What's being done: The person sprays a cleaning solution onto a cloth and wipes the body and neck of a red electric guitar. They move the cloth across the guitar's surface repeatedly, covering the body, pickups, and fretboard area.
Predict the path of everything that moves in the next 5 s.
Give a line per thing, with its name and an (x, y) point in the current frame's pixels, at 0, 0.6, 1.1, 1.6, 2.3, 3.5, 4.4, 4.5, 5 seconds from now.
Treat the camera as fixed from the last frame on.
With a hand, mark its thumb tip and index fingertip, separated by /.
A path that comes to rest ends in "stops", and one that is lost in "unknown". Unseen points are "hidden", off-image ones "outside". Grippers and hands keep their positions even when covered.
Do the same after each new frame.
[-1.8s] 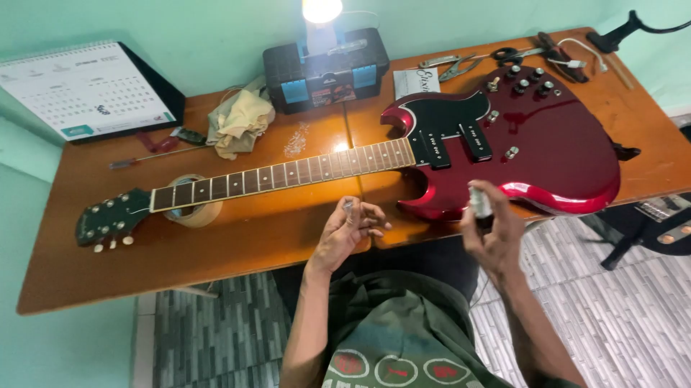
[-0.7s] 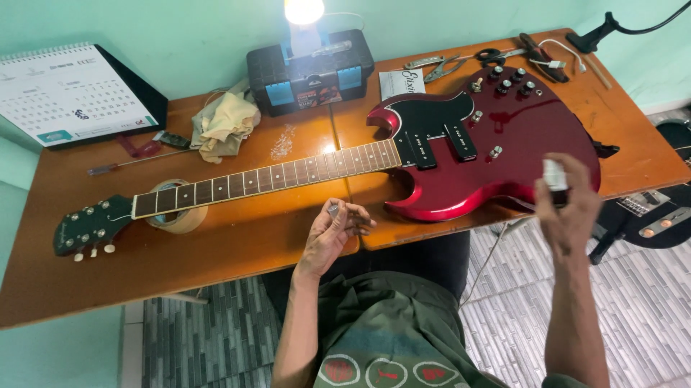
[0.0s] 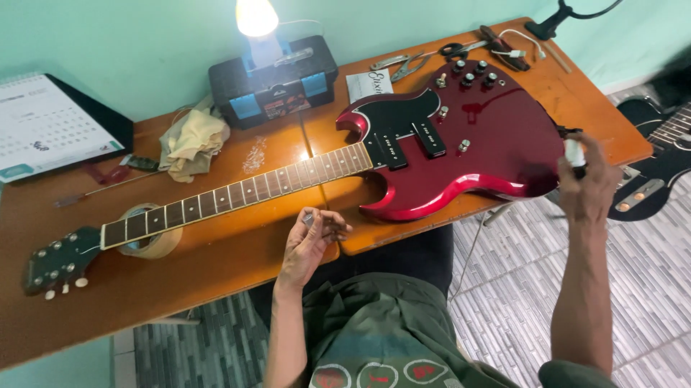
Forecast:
small spray bottle: (575, 157) (560, 91) (511, 77) (425, 82) (404, 141) (321, 221) (270, 119) stops
yellow polishing cloth: (192, 152) (192, 152) (192, 152) (192, 152) (192, 152) (192, 152) (158, 125) (154, 123) (216, 137)
pale yellow cloth: (204, 131) (204, 131) (204, 131) (204, 131) (204, 131) (204, 131) (147, 103) (145, 101) (156, 106)
left hand: (318, 219)/(325, 220) (320, 219)/(327, 218) (318, 218)/(324, 220) (317, 220)/(323, 220) (306, 218)/(322, 218) (301, 228)/(326, 205) (118, 101)/(130, 113) (112, 90)/(119, 95) (122, 88)/(138, 96)
right hand: (564, 153)/(573, 134) (549, 96)/(549, 71) (503, 83)/(498, 62) (418, 89)/(409, 71) (399, 156)/(384, 128) (319, 236)/(314, 183) (273, 134)/(281, 115) (274, 128)/(284, 108) (223, 113)/(227, 128)

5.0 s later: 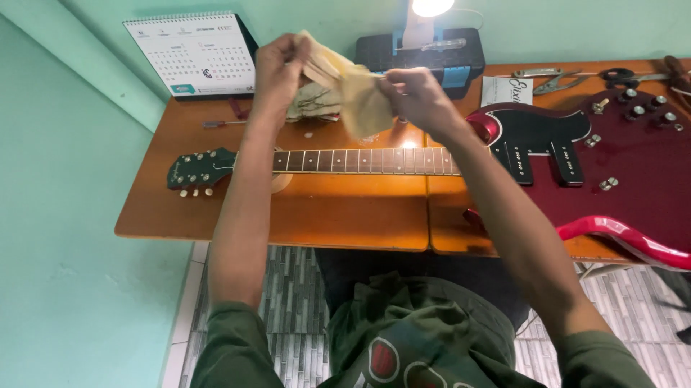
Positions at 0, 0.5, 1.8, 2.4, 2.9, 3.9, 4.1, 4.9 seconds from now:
yellow polishing cloth: (365, 103) (469, 139) (421, 261) (455, 303) (688, 287) (548, 170) (546, 142) (617, 211)
pale yellow cloth: (324, 63) (319, 78) (373, 123) stops
left hand: (311, 40)/(318, 50) (285, 50)/(309, 58) (432, 237)/(423, 233) (441, 257)/(456, 239) (402, 183)/(403, 172) (386, 165)/(396, 156) (386, 166)/(396, 157) (383, 168)/(391, 151)
right hand: (381, 83)/(377, 98) (487, 106)/(437, 92) (428, 297)/(428, 190) (493, 283)/(491, 294) outside (507, 204)/(529, 171) (503, 161)/(528, 128) (567, 216)/(591, 191)

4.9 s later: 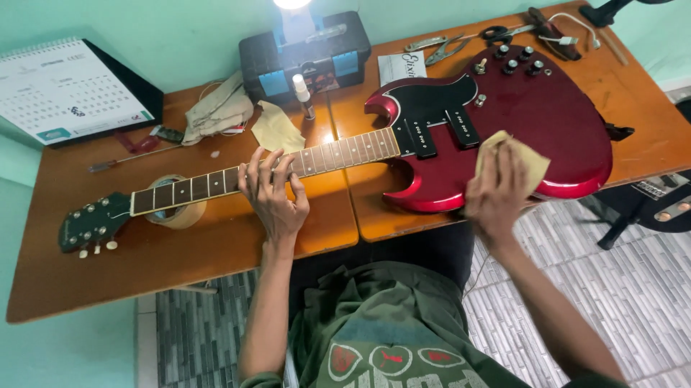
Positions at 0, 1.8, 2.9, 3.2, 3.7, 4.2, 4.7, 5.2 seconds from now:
yellow polishing cloth: (512, 164) (476, 176) (543, 169) (450, 183) (445, 172) (445, 176) (445, 180) (408, 193)
right hand: (474, 179)/(488, 150) (463, 209)/(463, 173) (525, 180)/(528, 173) (454, 205)/(426, 180) (407, 232)/(419, 173) (431, 191)/(425, 155) (447, 190)/(438, 166) (415, 210)/(407, 188)

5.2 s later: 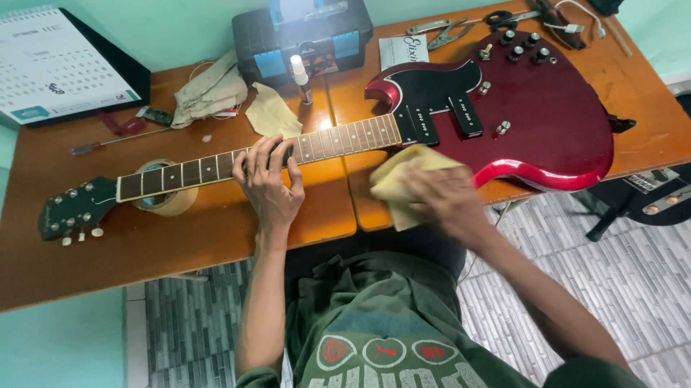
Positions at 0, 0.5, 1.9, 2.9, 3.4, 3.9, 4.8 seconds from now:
yellow polishing cloth: (410, 183) (512, 157) (436, 68) (464, 174) (400, 104) (456, 193) (457, 191)
right hand: (416, 201)/(409, 178) (483, 183)/(486, 163) (397, 77)/(412, 52) (458, 203)/(460, 161) (392, 110)/(399, 83) (440, 223)/(448, 173) (434, 225)/(435, 172)

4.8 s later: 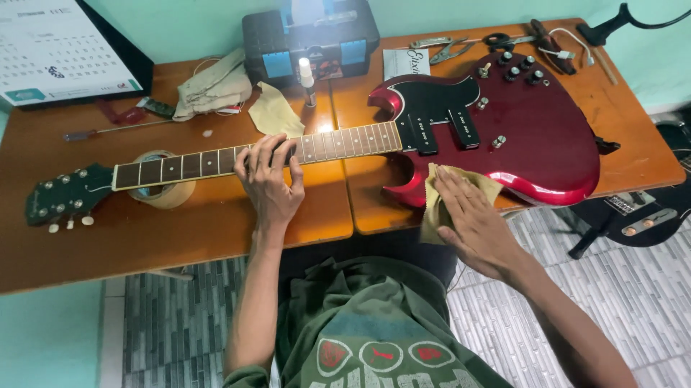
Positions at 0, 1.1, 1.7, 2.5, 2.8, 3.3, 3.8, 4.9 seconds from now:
yellow polishing cloth: (456, 198) (491, 178) (467, 175) (479, 189) (549, 178) (536, 125) (545, 164) (550, 170)
right hand: (432, 230)/(435, 179) (463, 196)/(479, 155) (470, 183)/(462, 166) (513, 199)/(511, 183) (551, 174)/(571, 153) (505, 122)/(504, 101) (559, 151)/(567, 141) (555, 155)/(569, 156)

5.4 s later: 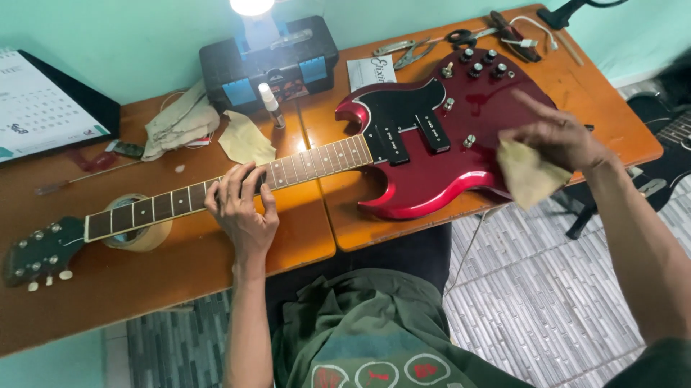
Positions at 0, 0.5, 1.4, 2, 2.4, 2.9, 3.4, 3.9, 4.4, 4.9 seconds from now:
yellow polishing cloth: (529, 172) (502, 170) (511, 146) (500, 102) (498, 112) (524, 120) (531, 128) (514, 114) (466, 114) (511, 116)
right hand: (536, 126)/(510, 96) (489, 159)/(504, 103) (496, 139)/(506, 116) (484, 105)/(475, 95) (487, 122)/(485, 93) (517, 134)/(528, 108) (519, 124)/(528, 98) (501, 102)/(523, 84) (445, 88)/(454, 75) (508, 116)/(512, 114)

